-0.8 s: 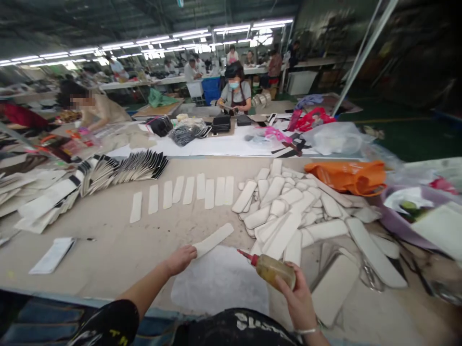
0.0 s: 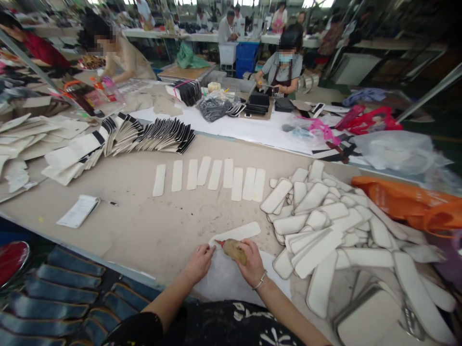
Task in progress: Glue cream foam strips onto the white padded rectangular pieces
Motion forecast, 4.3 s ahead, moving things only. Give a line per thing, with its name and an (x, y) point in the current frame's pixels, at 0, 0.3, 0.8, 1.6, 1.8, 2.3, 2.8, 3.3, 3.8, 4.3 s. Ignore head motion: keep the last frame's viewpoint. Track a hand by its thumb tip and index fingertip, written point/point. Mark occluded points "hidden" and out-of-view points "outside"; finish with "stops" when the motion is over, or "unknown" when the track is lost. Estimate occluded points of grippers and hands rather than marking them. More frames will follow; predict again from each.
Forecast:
glue squeeze bottle with red nozzle: (234, 250) (235, 247) (268, 241) (237, 249) (234, 247) (235, 256) (269, 255) (248, 253) (278, 250) (281, 251)
left hand: (209, 257)/(216, 249) (209, 257)/(216, 248) (210, 256)/(216, 248) (210, 256)/(215, 249) (209, 256)/(215, 249) (212, 251)/(214, 252) stops
right hand: (237, 257)/(238, 246) (239, 254)/(236, 246) (268, 247)/(268, 238) (239, 256)/(239, 246) (237, 254)/(236, 244) (239, 265)/(238, 254) (273, 263)/(270, 253) (253, 261)/(251, 252) (279, 258)/(281, 249) (281, 257)/(284, 248)

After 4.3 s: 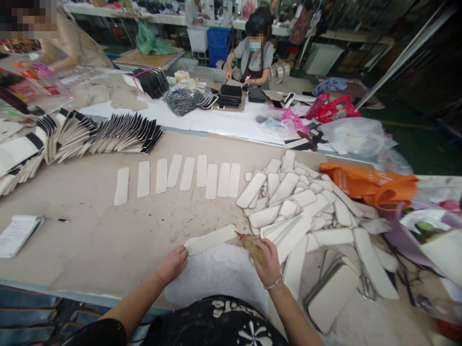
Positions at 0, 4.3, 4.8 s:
cream foam strip: (211, 239) (105, 211) (105, 211)
cream foam strip: (292, 238) (291, 235) (283, 232)
left hand: (187, 257)/(187, 260) (279, 273)/(278, 273) (271, 263)/(269, 265)

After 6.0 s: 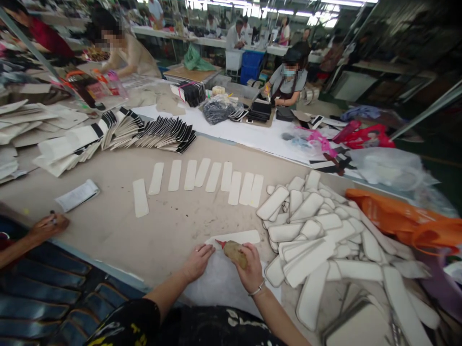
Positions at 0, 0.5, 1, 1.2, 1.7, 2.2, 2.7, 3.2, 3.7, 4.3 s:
glue squeeze bottle with red nozzle: (235, 254) (239, 251) (270, 251) (267, 252) (230, 252) (232, 252) (231, 256) (252, 264) (269, 268) (275, 267)
cream foam strip: (235, 238) (234, 238) (233, 240) (233, 238) (235, 248) (235, 245) stops
left hand: (204, 259)/(215, 250) (204, 259)/(214, 251) (205, 257)/(214, 250) (205, 258)/(214, 250) (207, 257)/(214, 250) (212, 251)/(214, 250) stops
right hand: (237, 260)/(240, 249) (241, 258)/(240, 249) (271, 256)/(274, 247) (268, 257)/(273, 248) (233, 259)/(233, 249) (234, 259)/(235, 248) (234, 263)/(234, 252) (254, 271)/(254, 261) (270, 275)/(273, 265) (275, 273)/(279, 263)

